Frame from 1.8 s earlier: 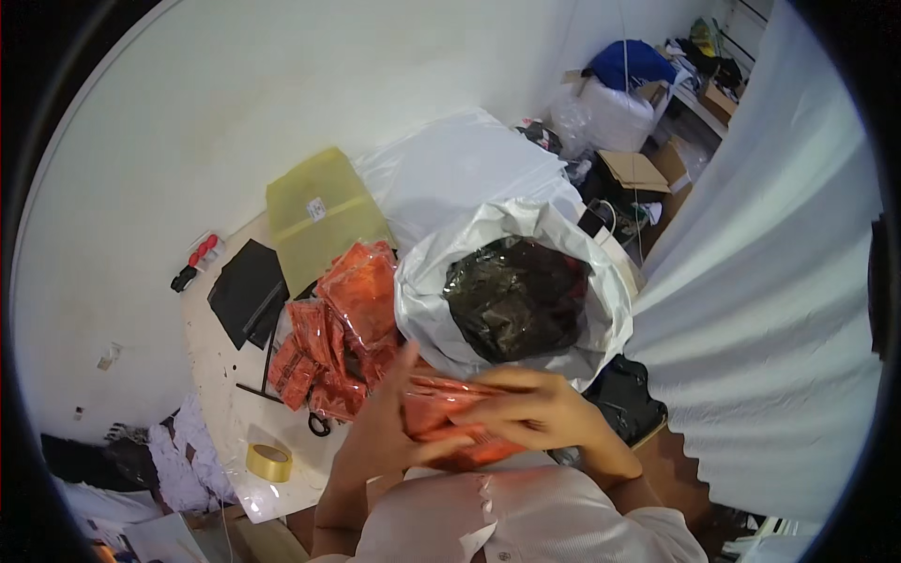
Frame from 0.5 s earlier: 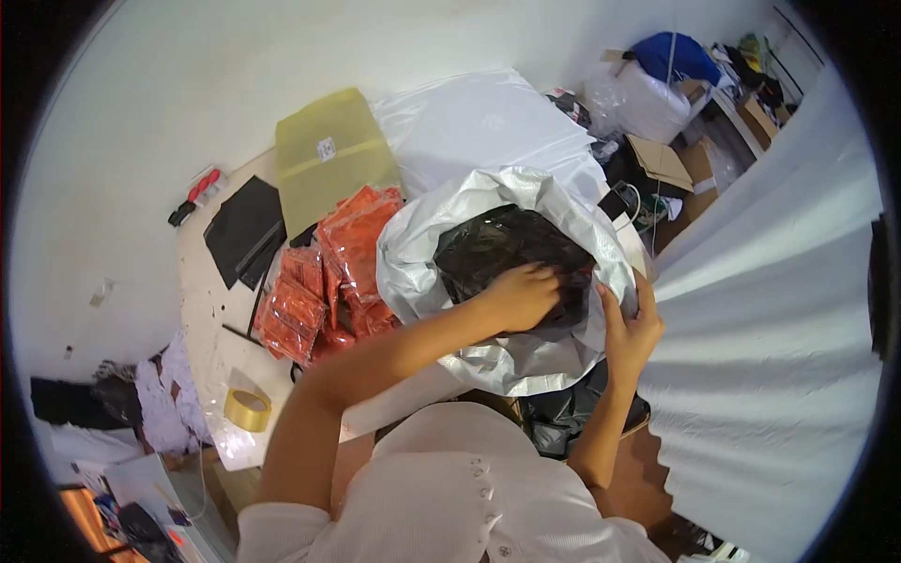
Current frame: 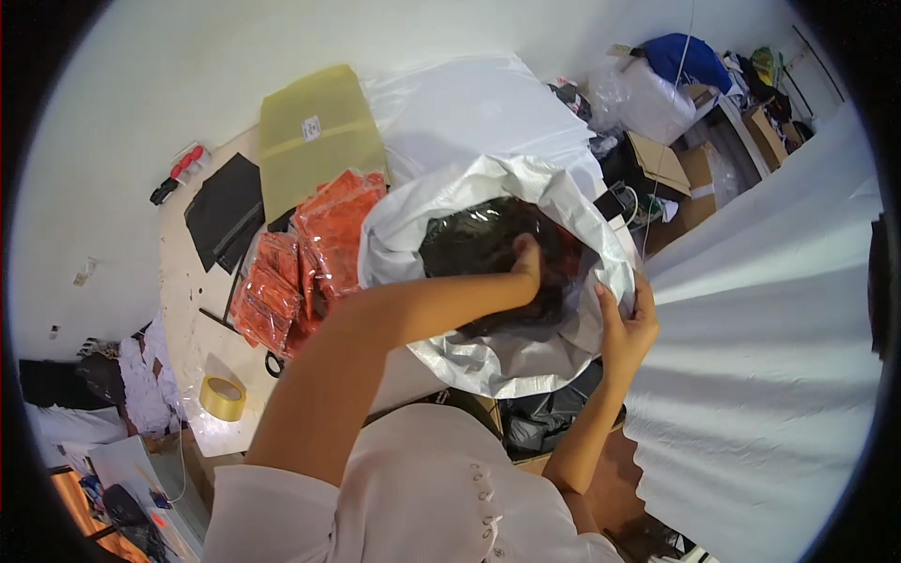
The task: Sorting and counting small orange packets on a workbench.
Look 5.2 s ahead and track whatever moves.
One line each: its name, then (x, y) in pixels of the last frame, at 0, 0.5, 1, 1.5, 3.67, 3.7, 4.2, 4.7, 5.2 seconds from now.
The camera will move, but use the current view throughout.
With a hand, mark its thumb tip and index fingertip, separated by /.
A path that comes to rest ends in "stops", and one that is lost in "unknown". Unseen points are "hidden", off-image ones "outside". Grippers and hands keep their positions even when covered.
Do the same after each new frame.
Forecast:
white and blue woven sack: (500, 274) (494, 270) (499, 265) (492, 256) (511, 238) (512, 240) (494, 230) (505, 78) (500, 111)
small orange packet: hidden (556, 246) (563, 250) (521, 309) (212, 294) stops
left hand: (532, 284)/(525, 271) (557, 223)/(558, 205) (550, 219)/(547, 214) (522, 292)/(525, 271) (436, 306)/(368, 250) (437, 307)/(370, 252) (428, 289)/(389, 256) (328, 125)/(299, 95) (334, 162)/(307, 115)
right hand: (602, 287)/(622, 275) (601, 276)/(623, 260) (604, 271)/(626, 257) (601, 261)/(620, 245) (635, 246)/(644, 216) (641, 246)/(653, 216) (608, 240)/(626, 235) (659, 179)/(660, 172) (642, 178)/(649, 169)

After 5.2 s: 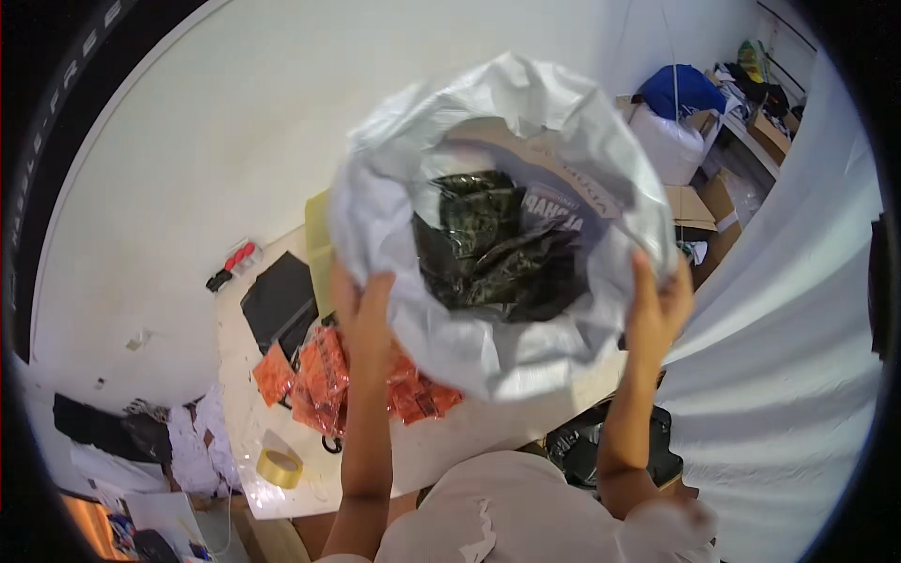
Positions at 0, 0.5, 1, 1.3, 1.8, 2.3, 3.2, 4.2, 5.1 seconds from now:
white and blue woven sack: (504, 228) (510, 243) (511, 266) (517, 277) (512, 151) (429, 178) (422, 183) stops
left hand: (379, 278)/(352, 236) (415, 281)/(392, 249) (403, 344)/(364, 296) (422, 347)/(388, 301) (304, 448)/(270, 435) (357, 458)/(330, 442) (324, 390)/(304, 386) (397, 469)/(396, 460) (429, 455)/(414, 429)
right hand: (640, 254)/(648, 242) (622, 256)/(622, 257) (644, 279)/(650, 270) (655, 256)/(653, 244) (634, 140)/(637, 130) (470, 174)/(468, 179) (467, 283)/(462, 281) (448, 450)/(440, 425) (433, 453)/(425, 430)

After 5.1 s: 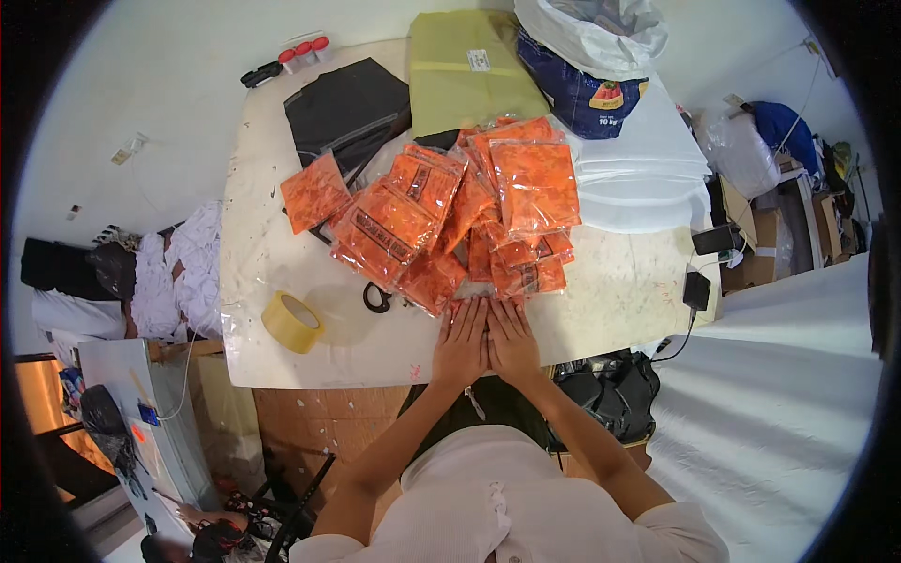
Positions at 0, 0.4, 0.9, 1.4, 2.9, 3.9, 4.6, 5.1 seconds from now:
orange packet with black label: (383, 232) (383, 232) (381, 233) (443, 288) (489, 330) (483, 339) hidden hidden
orange packet with black label: hidden hidden hidden (370, 238) (370, 238) (373, 236) (488, 338) (491, 333)
left hand: (485, 338)/(480, 303) (479, 337)/(472, 302) (380, 269)/(369, 262) (411, 305)/(398, 261) (488, 328)/(481, 298) (366, 274)/(373, 257) (442, 347)/(453, 337) (465, 354)/(449, 350)
right hand: (490, 337)/(490, 307) (486, 339)/(487, 305) (491, 341)/(491, 318) (531, 337)/(507, 322) (495, 332)/(492, 303) (492, 346)/(487, 319) (529, 316)/(523, 293) (522, 307)/(525, 294)

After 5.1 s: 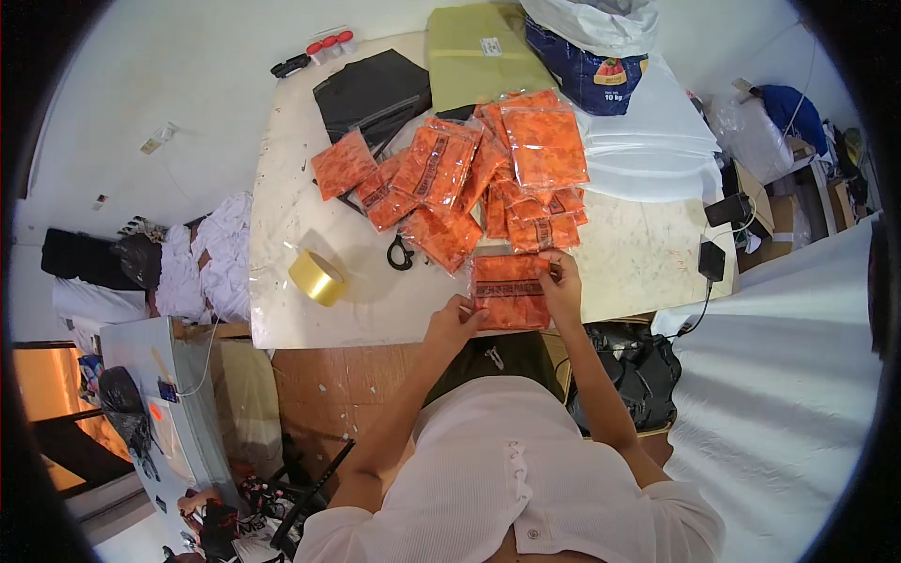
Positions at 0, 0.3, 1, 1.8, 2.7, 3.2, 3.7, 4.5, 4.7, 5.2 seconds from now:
orange packet with black label: (441, 235) (441, 235) (441, 235) (441, 235) (513, 232) (533, 260) (611, 254) (525, 302) (522, 304) (516, 299)
left hand: (485, 311)/(470, 310) (476, 315)/(463, 317) (505, 294)/(501, 264) (457, 278)/(433, 258) (478, 262)/(428, 221) (503, 276)/(501, 270) (521, 324)/(517, 283) (491, 289)/(471, 273) (497, 291)/(474, 286) (486, 275)/(466, 267)
right hand: (540, 268)/(542, 256) (542, 266)/(540, 259) (519, 295)/(518, 269) (512, 293)/(517, 261) (563, 239)/(546, 224) (582, 246)/(568, 231) (665, 233)/(644, 226) (550, 279)/(575, 258) (551, 284)/(568, 273) (548, 282)/(557, 273)

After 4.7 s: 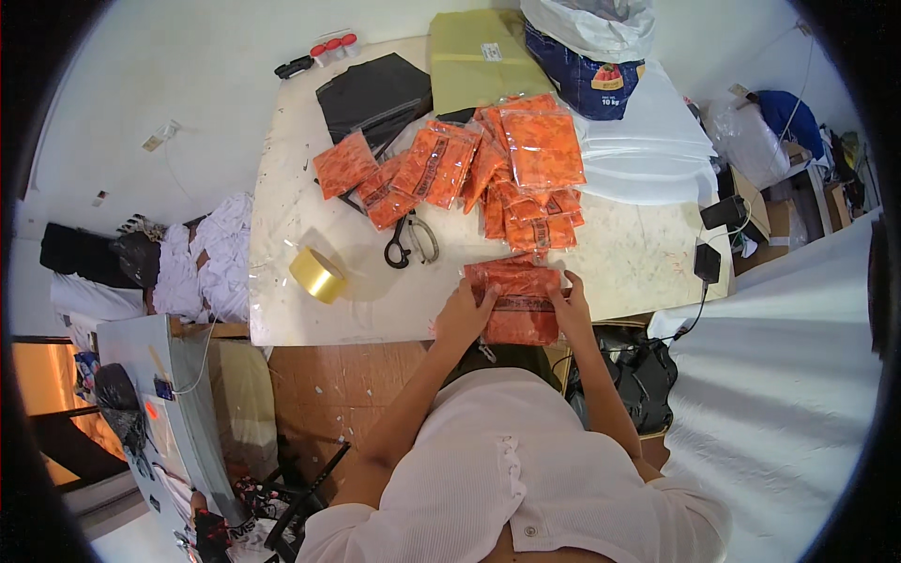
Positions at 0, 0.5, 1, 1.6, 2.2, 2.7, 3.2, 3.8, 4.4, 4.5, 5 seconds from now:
orange packet with black label: (520, 304) (514, 299) (505, 295) (486, 293) (486, 293) (486, 293) (486, 293) (486, 293) (486, 293) (486, 293) hidden
orange packet with black label: (436, 163) (436, 163) (436, 163) (436, 163) (439, 163) (431, 186) (437, 177) (466, 198) (519, 198) (511, 219) (488, 274)
orange packet with black label: hidden hidden hidden hidden (414, 168) (413, 188) (421, 186) (419, 201) (394, 193) stops
left hand: (495, 290)/(472, 286) (484, 275)/(465, 267) (467, 278)/(451, 272) (442, 276)/(434, 279) (433, 187)/(430, 210) (430, 206)/(436, 204) (449, 184)/(453, 188) (441, 220)/(444, 207) (383, 201)/(380, 189) (434, 225)/(423, 199) (462, 278)/(459, 259)
right hand: (548, 285)/(565, 275) (545, 283)/(554, 275) (538, 269)/(542, 257) (549, 249)/(555, 240) (502, 228)/(494, 221) (517, 208)/(507, 205) (478, 175)/(473, 170) (448, 158)/(449, 129) (558, 184)/(547, 171) (550, 203)/(540, 189) (524, 274)/(524, 257)

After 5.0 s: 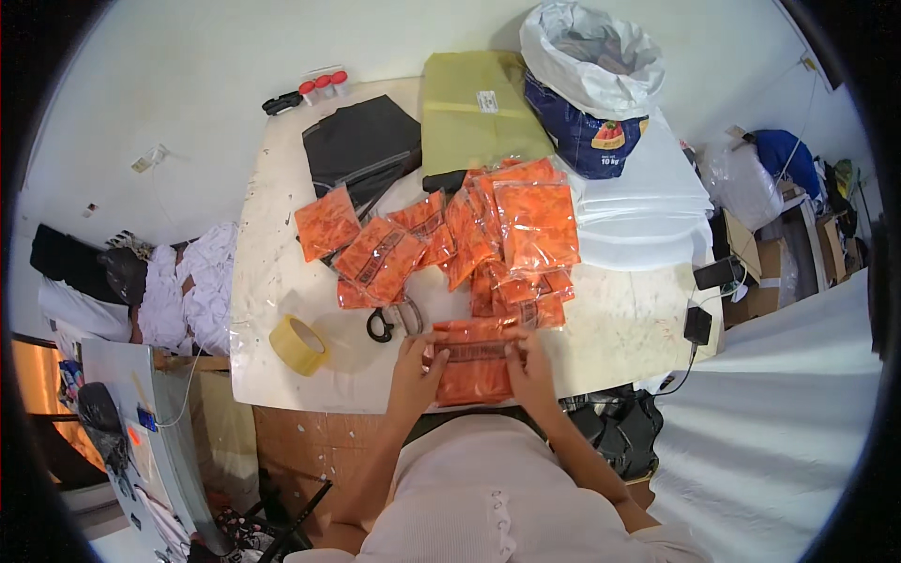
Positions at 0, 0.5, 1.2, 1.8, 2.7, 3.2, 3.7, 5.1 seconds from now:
left hand: (446, 355)/(444, 336) (459, 337)/(451, 318) (440, 348)/(409, 337) (456, 388)/(413, 329) (435, 350)/(423, 339) (478, 419)/(491, 389) (470, 404)/(484, 381) (457, 366)/(449, 336)
right hand: (510, 352)/(511, 335) (504, 348)/(510, 341) (493, 353)/(496, 332) (482, 375)/(493, 339) (483, 350)/(485, 341) (455, 334)/(457, 308) (438, 328)/(452, 326) (466, 366)/(471, 332)

